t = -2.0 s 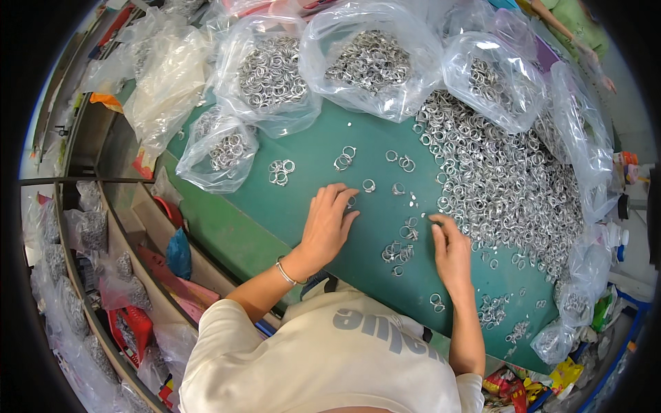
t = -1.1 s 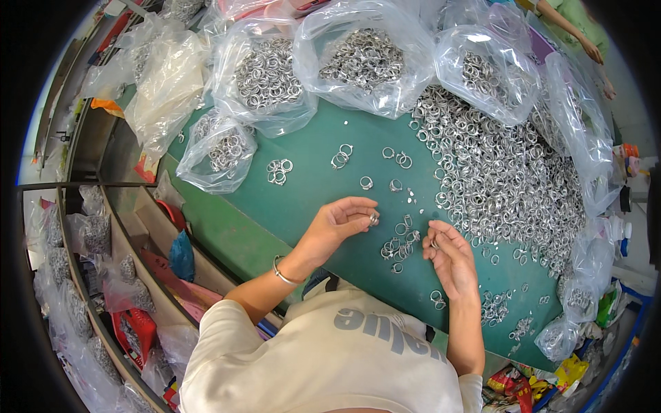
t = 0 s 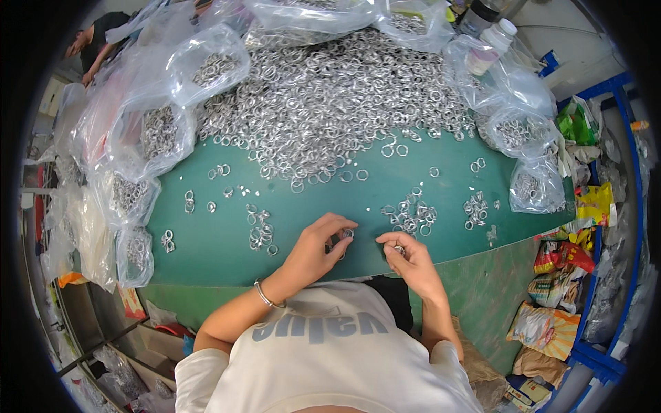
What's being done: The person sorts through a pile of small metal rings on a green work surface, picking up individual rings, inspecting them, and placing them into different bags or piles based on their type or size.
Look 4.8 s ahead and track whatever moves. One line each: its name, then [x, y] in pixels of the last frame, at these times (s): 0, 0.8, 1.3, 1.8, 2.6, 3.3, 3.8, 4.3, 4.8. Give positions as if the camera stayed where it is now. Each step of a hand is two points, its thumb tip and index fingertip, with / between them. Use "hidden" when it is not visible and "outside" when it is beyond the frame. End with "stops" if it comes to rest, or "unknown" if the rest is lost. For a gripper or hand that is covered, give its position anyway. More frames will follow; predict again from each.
small bunch of silver rings: [332, 252] [332, 252] [332, 252] [332, 252] [332, 252] [343, 251] [309, 228] [403, 58] [401, 68]
silver ring: [399, 249] [418, 230] [431, 217] [430, 209] hidden hidden hidden hidden hidden
left hand: [344, 242]/[354, 227] [489, 159]/[492, 141] [422, 220]/[436, 207] [412, 217]/[425, 206] [330, 276]/[330, 237] [347, 264]/[351, 246] [306, 222]/[318, 212] [390, 46]/[408, 50] [396, 57]/[412, 61]
right hand: [382, 251]/[377, 244] [441, 241]/[430, 235] [470, 207]/[433, 188] [442, 214]/[427, 194] [436, 226]/[440, 200] [404, 220]/[412, 192] [406, 218]/[412, 196] [414, 222]/[426, 198] [419, 222]/[429, 201]

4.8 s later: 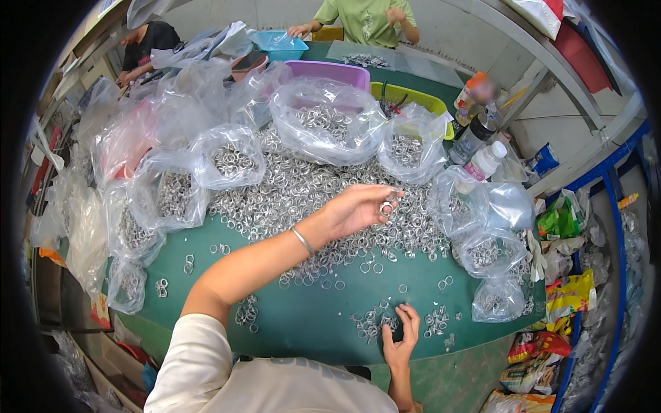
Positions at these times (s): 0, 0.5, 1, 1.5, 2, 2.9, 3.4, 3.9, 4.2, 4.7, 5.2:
small bunch of silver rings: [389, 203] [421, 144] hidden hidden hidden hidden hidden hidden hidden hidden hidden
handful of silver rings: [247, 312] [247, 312] [247, 312] [252, 298] [351, 324] [337, 322] [336, 332] [325, 331] [325, 331] [331, 333] [315, 302]
cluster of silver rings: [376, 322] [376, 322] [376, 322] [379, 318] [363, 321] [360, 327] [366, 337] [368, 336] [368, 335] [360, 337] [374, 317]
left hand: [389, 191]/[402, 194] [418, 145]/[426, 130] [288, 235]/[297, 224] [270, 318]/[264, 295] [347, 332]/[352, 309] [336, 331]/[341, 313] [337, 337]/[341, 326] [350, 311]/[352, 298] [343, 306]/[347, 290] [334, 336]/[337, 326] [333, 298]/[331, 294]
right hand: [386, 326]/[397, 310] [383, 325]/[394, 311] [388, 325]/[395, 310] [390, 315]/[399, 295] [370, 321]/[372, 303] [352, 332]/[357, 318] [357, 334]/[363, 329] [356, 334]/[364, 329] [351, 339]/[370, 315] [349, 339]/[355, 330] [366, 305]/[372, 304]

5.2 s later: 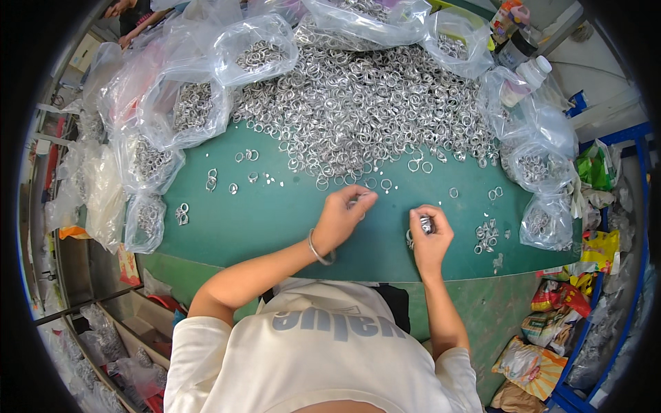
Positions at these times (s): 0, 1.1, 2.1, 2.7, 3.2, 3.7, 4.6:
handful of silver rings: [356, 206] [369, 206] [363, 223] [361, 225] [350, 198] outside hidden
cluster of silver rings: [421, 227] [369, 206] [363, 225] [362, 227] [352, 199] outside hidden
left hand: [376, 202]/[374, 200] [359, 183]/[375, 184] [358, 196]/[381, 203] [357, 197]/[376, 211] [346, 172]/[365, 182] outside [246, 225]/[261, 224]
right hand: [413, 213]/[419, 211] [411, 243]/[424, 230] [379, 232]/[379, 221] [383, 177]/[382, 168] [382, 179]/[378, 174] [395, 178]/[392, 170] [249, 231]/[241, 219]

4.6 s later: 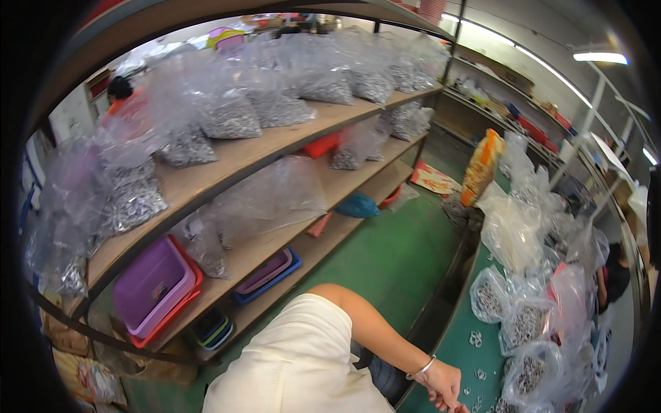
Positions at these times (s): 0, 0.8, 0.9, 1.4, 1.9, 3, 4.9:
clear plastic bag of metal parts: [184, 129] [184, 129] [177, 115] [192, 123] [195, 124] hidden hidden
left hand: [453, 407]/[443, 410] [225, 48]/[223, 48] [198, 41]/[196, 40] [178, 68]/[173, 75] [187, 67]/[182, 73] [454, 112]/[468, 95] [435, 384]/[449, 383]
right hand: [450, 410]/[460, 407] [393, 358]/[398, 353] [394, 359]/[401, 353] [394, 361]/[403, 357] [395, 359]/[402, 355] [410, 381]/[415, 377] [434, 396]/[443, 389]

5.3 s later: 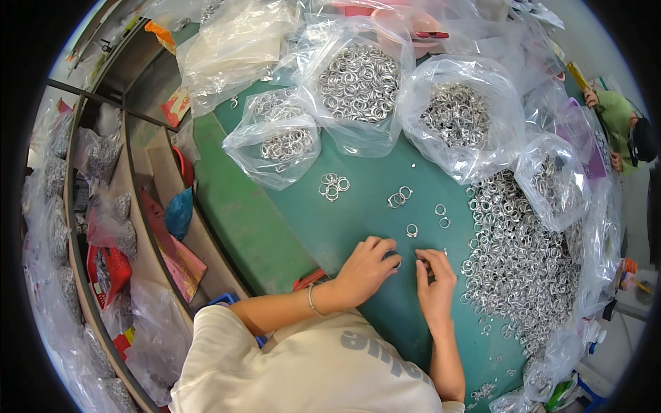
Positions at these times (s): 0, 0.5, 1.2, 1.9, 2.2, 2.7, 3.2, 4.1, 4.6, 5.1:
tangled silver rings: [404, 193] [404, 193] [416, 231] [414, 244] [409, 252] [413, 257] [420, 256] [415, 254] [420, 259] [424, 257]
left hand: [392, 273]/[398, 259] [375, 262]/[383, 245] [406, 238]/[416, 219] [403, 236]/[407, 233] [401, 248]/[405, 246] [405, 251]/[410, 251] [411, 257]/[418, 251] [410, 250]/[414, 249] [409, 254]/[412, 254] [412, 261]/[415, 262]
right hand: [419, 263]/[419, 252] [404, 221]/[411, 197] [417, 228]/[409, 220] [411, 254]/[408, 233] [414, 255]/[414, 242] [420, 259]/[418, 246] [425, 258]/[426, 251] [413, 265]/[413, 253] [427, 266]/[421, 257] [429, 269]/[431, 260]

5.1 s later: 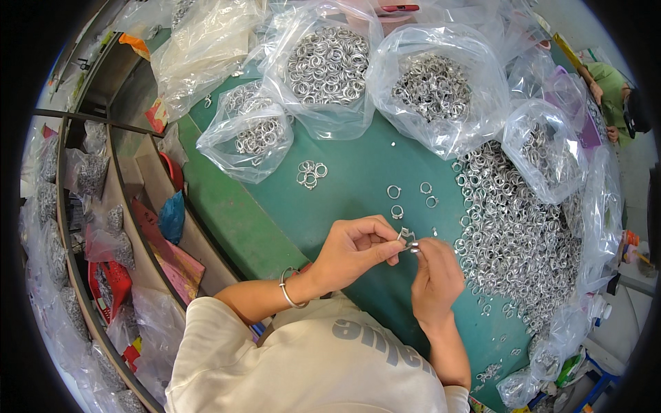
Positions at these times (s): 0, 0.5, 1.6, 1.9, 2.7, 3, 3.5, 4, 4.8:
tangled silver rings: [408, 240] [414, 240] [408, 262] [429, 246] hidden hidden hidden hidden hidden
silver ring: [397, 212] [397, 212] [397, 212] [397, 212] [397, 212] [397, 212] [397, 212] [404, 227] [415, 250]
silver ring: [393, 191] [393, 191] [393, 191] [393, 191] [393, 191] [393, 191] [393, 191] [386, 206] [419, 253]
left hand: [396, 245]/[400, 246] [405, 242]/[408, 241] [408, 243]/[402, 254] [386, 208]/[379, 209] [383, 215]/[387, 190] [387, 209]/[390, 186] [373, 129]/[368, 118] [383, 211]/[389, 195] [403, 231]/[417, 214]
right hand: [418, 251]/[418, 242] [429, 257]/[423, 246] [415, 273]/[414, 267] [433, 251]/[428, 248] [406, 197]/[410, 191] [406, 198]/[409, 196] [437, 207]/[432, 203] [436, 214]/[442, 202] [442, 232]/[409, 227]

